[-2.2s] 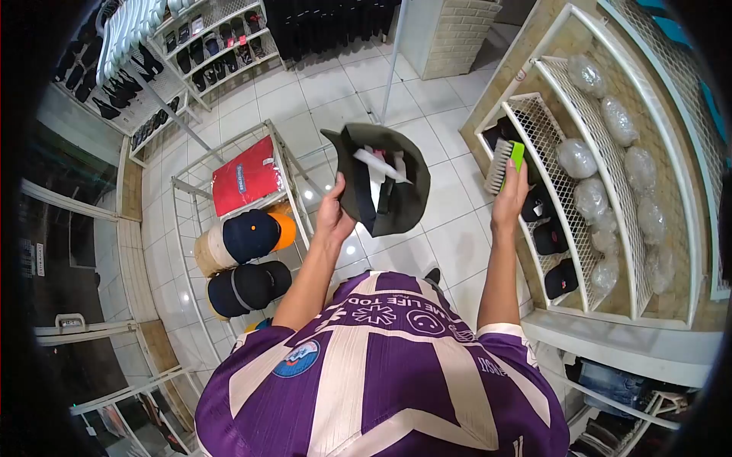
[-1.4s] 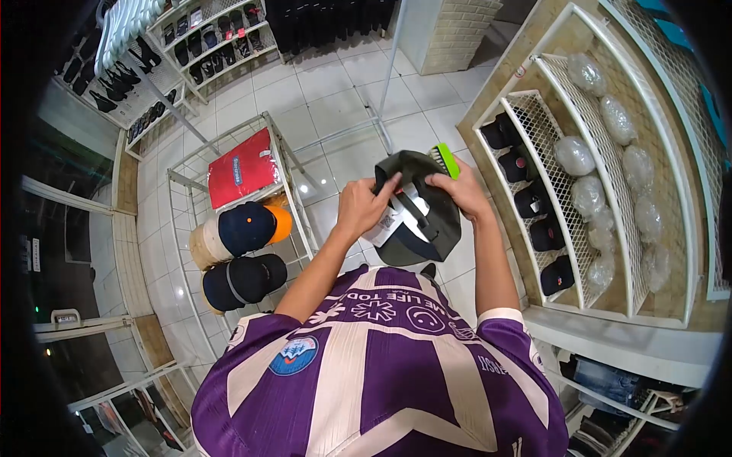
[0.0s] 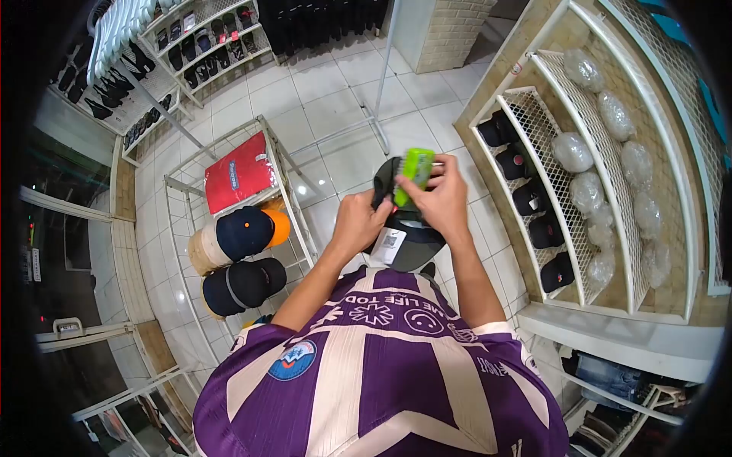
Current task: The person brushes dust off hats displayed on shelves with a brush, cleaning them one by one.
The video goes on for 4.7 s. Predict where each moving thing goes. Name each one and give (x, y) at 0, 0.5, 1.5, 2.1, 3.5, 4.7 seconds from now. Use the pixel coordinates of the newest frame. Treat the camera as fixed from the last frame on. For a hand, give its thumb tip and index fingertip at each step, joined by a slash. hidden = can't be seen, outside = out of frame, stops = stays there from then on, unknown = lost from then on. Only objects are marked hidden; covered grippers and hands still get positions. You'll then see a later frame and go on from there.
dark olive cap with white tag: (406, 223) (408, 205) (409, 204) (404, 210) (397, 204) (408, 214)
lime green cleaning brush: (413, 175) (447, 165) (447, 165) (421, 169) (423, 192) (425, 176)
left hand: (386, 197)/(374, 204) (388, 192)/(377, 200) (388, 192)/(381, 198) (385, 192)/(376, 197) (377, 207)/(387, 185) (385, 223)/(395, 186)
right hand: (400, 180)/(432, 160) (432, 164)/(466, 155) (434, 163)/(469, 158) (407, 169)/(444, 156) (417, 212)/(425, 177) (419, 185)/(433, 159)

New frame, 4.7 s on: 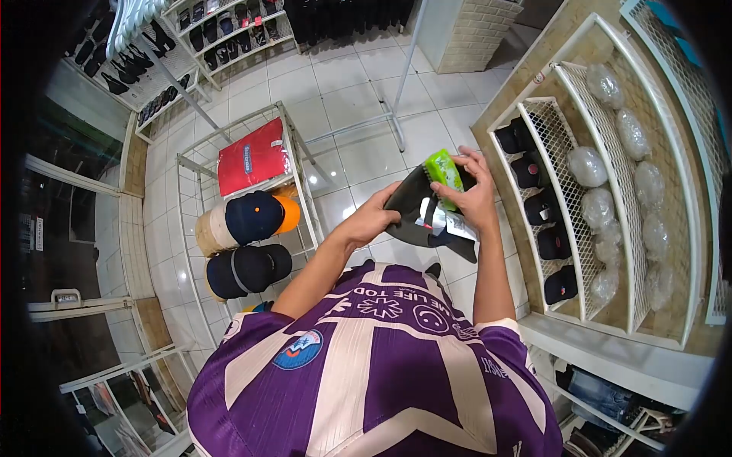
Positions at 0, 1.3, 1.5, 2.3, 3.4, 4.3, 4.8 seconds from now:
dark olive cap with white tag: (423, 213) (418, 228) (417, 228) (419, 224) (407, 182) (413, 217) (409, 209)
lime green cleaning brush: (444, 176) (436, 183) (432, 184) (433, 180) (503, 167) (434, 168) (408, 171)
left hand: (399, 220)/(412, 183) (397, 220)/(409, 208) (396, 218)/(408, 204) (394, 219)/(409, 204) (376, 189)/(378, 171) (405, 213)/(406, 205) (392, 202)/(398, 179)
right hand: (436, 185)/(452, 159) (418, 189)/(447, 176) (417, 189)/(446, 174) (418, 188)/(448, 173) (499, 165)/(508, 147) (422, 176)/(445, 161) (404, 174)/(421, 152)

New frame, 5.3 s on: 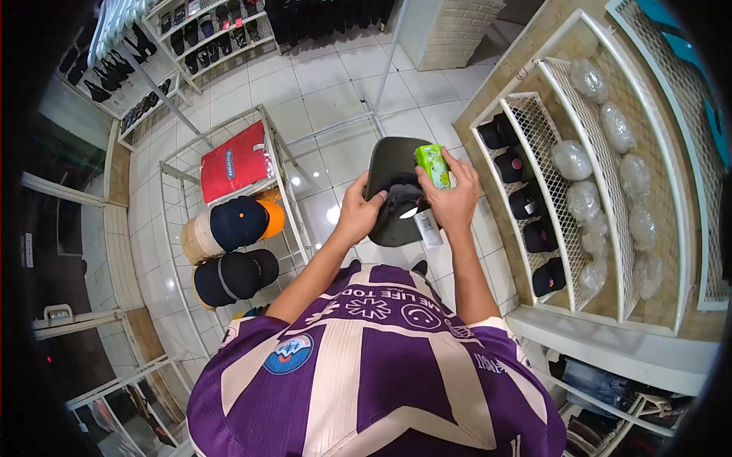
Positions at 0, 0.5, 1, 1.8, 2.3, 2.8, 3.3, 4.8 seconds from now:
dark olive cap with white tag: (399, 192) (392, 207) (395, 211) (388, 208) (394, 197) (414, 188) (411, 221) (573, 163)
lime green cleaning brush: (432, 167) (411, 176) (405, 179) (405, 171) (451, 166) (475, 174) (447, 159) (657, 182)
left hand: (388, 190)/(388, 174) (384, 189)/(385, 197) (384, 185)/(384, 194) (371, 173)/(370, 197) (364, 176)/(366, 189) (367, 178)/(377, 177) (419, 187)/(398, 182) (566, 135)/(551, 141)
right hand: (420, 173)/(444, 147) (398, 189)/(414, 158) (395, 188)/(414, 158) (394, 180)/(415, 150) (442, 172)/(463, 153) (450, 179)/(469, 162) (432, 187)/(435, 160) (652, 185)/(666, 179)

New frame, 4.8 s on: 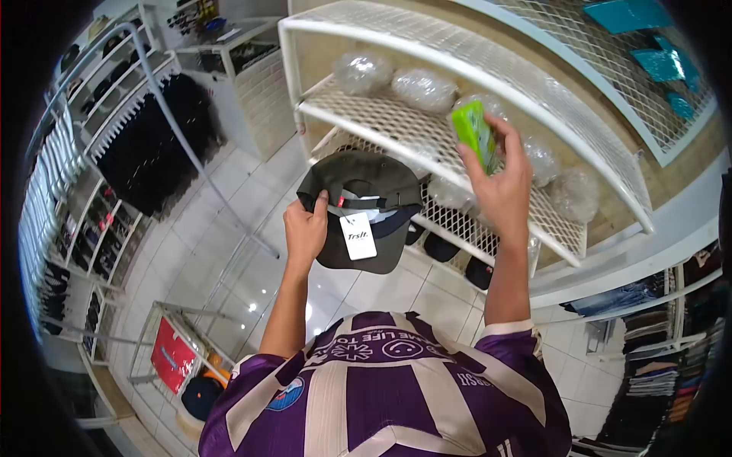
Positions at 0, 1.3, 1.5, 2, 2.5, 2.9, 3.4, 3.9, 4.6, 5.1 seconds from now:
dark olive cap with white tag: (360, 208) (376, 276) (390, 283) (433, 275) (457, 244) (456, 235) (459, 236) (460, 236) hidden hidden
left hand: (325, 192)/(318, 211) (356, 267)/(360, 272) (373, 276)/(376, 280) (409, 262)/(412, 273) (435, 254)/(435, 254) (434, 257)/(428, 258) (439, 258)/(432, 256) (438, 256)/(434, 257) (393, 234)/(391, 241) (398, 231)/(396, 236)
right hand: (466, 148)/(486, 114) (377, 311)/(385, 307) (384, 315)/(394, 307) (428, 295)/(434, 292) (462, 257)/(462, 244) (458, 242)/(461, 235) (464, 241)/(470, 234) (461, 242)/(465, 234) (409, 240)/(417, 226) (421, 220)/(419, 209)

